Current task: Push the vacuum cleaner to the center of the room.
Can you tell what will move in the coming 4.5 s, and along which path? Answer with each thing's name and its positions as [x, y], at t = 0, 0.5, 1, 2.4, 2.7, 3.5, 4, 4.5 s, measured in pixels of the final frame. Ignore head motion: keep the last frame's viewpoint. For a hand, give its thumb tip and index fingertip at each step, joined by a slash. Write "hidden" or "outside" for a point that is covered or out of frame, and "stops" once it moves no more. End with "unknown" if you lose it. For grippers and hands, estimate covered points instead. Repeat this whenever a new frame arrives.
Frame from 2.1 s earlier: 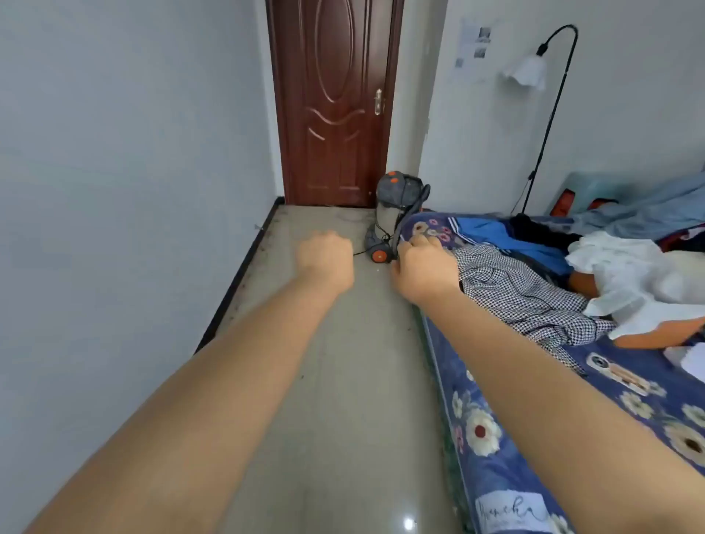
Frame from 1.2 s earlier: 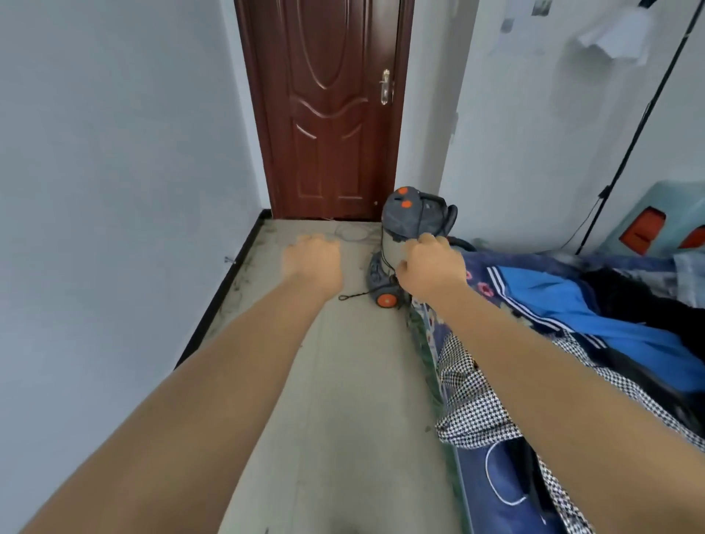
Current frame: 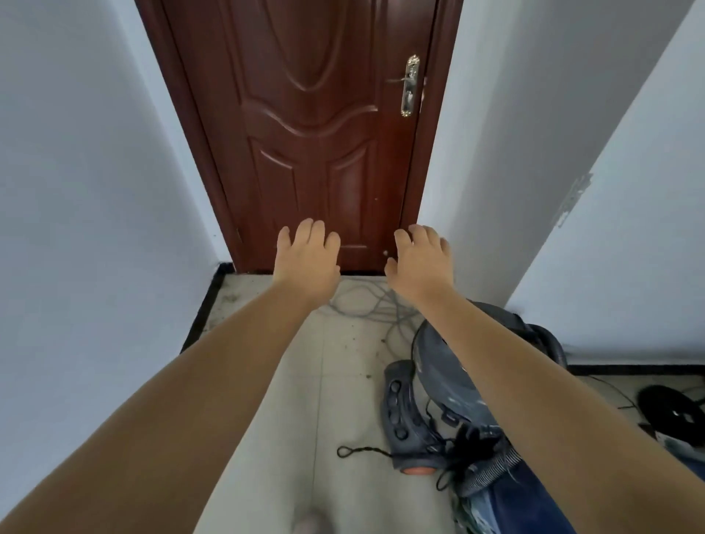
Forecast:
gray canister vacuum cleaner: [452, 391] [452, 391] [452, 391] [466, 381] [419, 386] [357, 391] [340, 381] [326, 409]
black power cord with plug: [366, 449] [366, 449] [366, 449] [366, 449] outside outside outside outside
ribbed vacuum hose with orange-banded nozzle: [492, 468] [492, 468] [492, 468] [492, 468] [491, 355] [404, 393] [379, 386] [369, 435]
left hand: [338, 257]/[332, 226] [369, 209]/[374, 193] [415, 206]/[423, 200] [461, 320]/[479, 323] [415, 321]/[435, 326] [361, 327]/[378, 335] [348, 318]/[359, 325] [348, 345]/[357, 359]
right hand: [390, 255]/[397, 231] [401, 215]/[409, 205] [445, 241]/[463, 239] [473, 346]/[489, 362] [420, 347]/[433, 365] [338, 345]/[340, 362] [316, 335]/[318, 345] [310, 354]/[309, 366]

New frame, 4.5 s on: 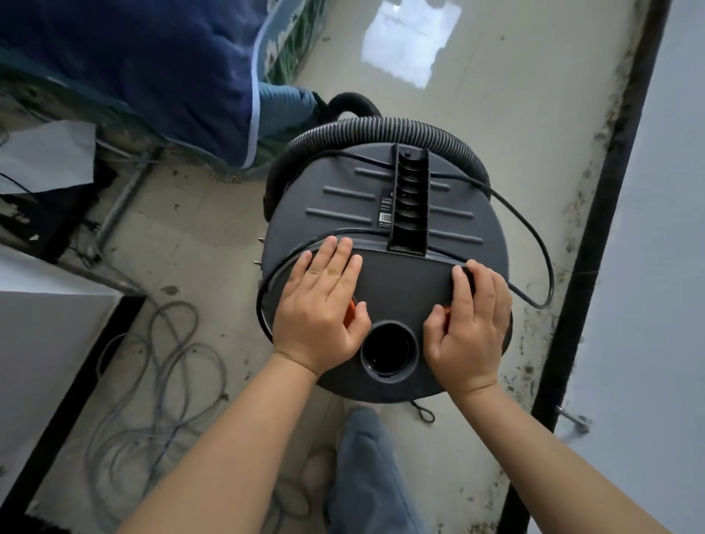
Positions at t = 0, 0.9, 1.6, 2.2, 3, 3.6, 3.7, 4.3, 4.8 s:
gray canister vacuum cleaner: [388, 268] [440, 50] outside outside outside outside outside outside outside
black power cord with plug: [520, 220] outside outside outside outside outside outside outside outside
ribbed vacuum hose with orange-banded nozzle: [380, 129] outside outside outside outside outside outside outside outside
left hand: [355, 288]/[351, 246] outside outside outside outside outside outside outside outside
right hand: [442, 298]/[456, 264] outside outside outside outside outside outside outside outside

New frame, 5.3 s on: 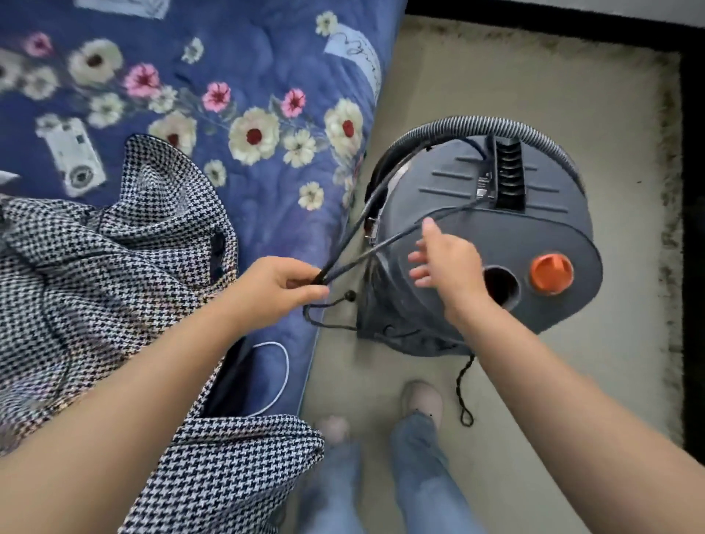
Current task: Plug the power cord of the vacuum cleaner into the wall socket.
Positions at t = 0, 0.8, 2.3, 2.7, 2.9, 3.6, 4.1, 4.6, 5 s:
black power cord with plug: [352, 259] outside outside outside outside outside outside outside outside
left hand: [321, 291]/[335, 267] [549, 405]/[523, 404] unknown
right hand: [426, 212]/[414, 250] outside outside outside outside outside outside outside outside

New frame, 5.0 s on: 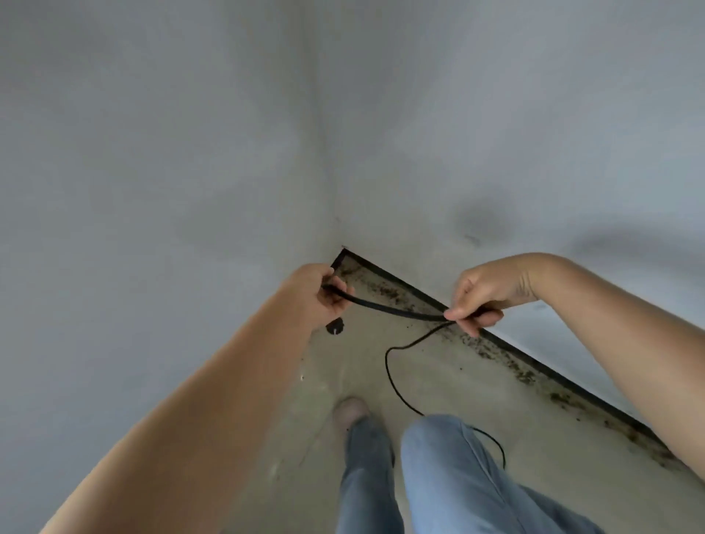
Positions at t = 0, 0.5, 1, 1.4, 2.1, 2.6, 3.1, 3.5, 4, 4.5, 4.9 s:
black power cord with plug: [402, 314] [426, 377] [443, 386] [453, 341] [476, 317] [476, 332] [474, 357] [468, 355] [481, 358] [460, 334] [485, 400]
left hand: [337, 272]/[338, 274] [400, 300]/[410, 308] [429, 326]/[434, 328] [456, 327]/[454, 330] [450, 299]/[449, 302] [454, 276]/[465, 263] [460, 278]/[471, 272] [460, 276]/[471, 272] [460, 275]/[471, 270] [438, 277]/[456, 270] [478, 309]/[475, 299]
right hand: [437, 328]/[474, 338] [480, 401]/[484, 408] [470, 411]/[485, 429] [453, 351]/[449, 352] [462, 325]/[456, 337] [474, 310]/[467, 315] [472, 298]/[468, 312] [465, 297]/[459, 304] [473, 295]/[468, 303] [472, 292]/[468, 306] [521, 334]/[525, 327]

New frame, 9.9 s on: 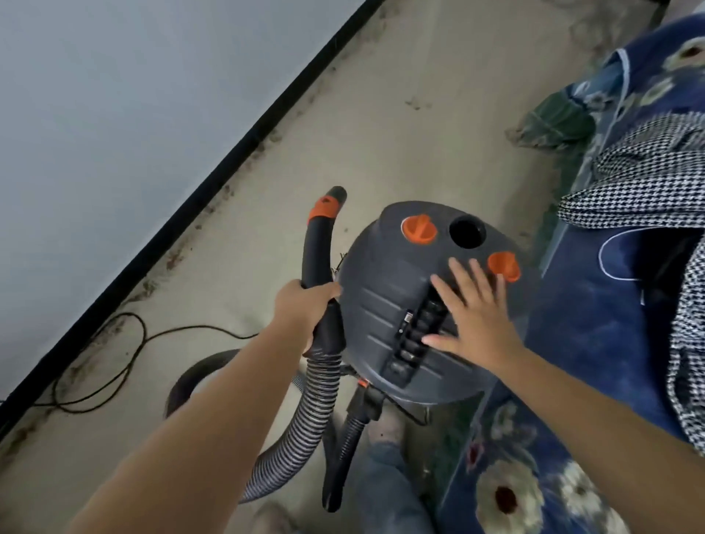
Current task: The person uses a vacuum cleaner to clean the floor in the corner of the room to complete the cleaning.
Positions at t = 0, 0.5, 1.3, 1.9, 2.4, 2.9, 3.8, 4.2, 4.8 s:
gray canister vacuum cleaner: [430, 303] [415, 287] [396, 263] [385, 268] [264, 346] [264, 346] hidden hidden hidden
ribbed vacuum hose with orange-banded nozzle: [317, 385] [308, 357] [307, 354] [296, 364] [118, 463] outside outside outside outside
left hand: [338, 288]/[323, 291] [320, 275]/[307, 279] [324, 266]/[311, 271] [294, 270]/[280, 276] outside outside outside outside outside
right hand: [414, 331]/[430, 287] [396, 323]/[388, 285] [468, 226]/[449, 220] [433, 242]/[434, 239] [126, 509]/[115, 459] outside outside outside outside

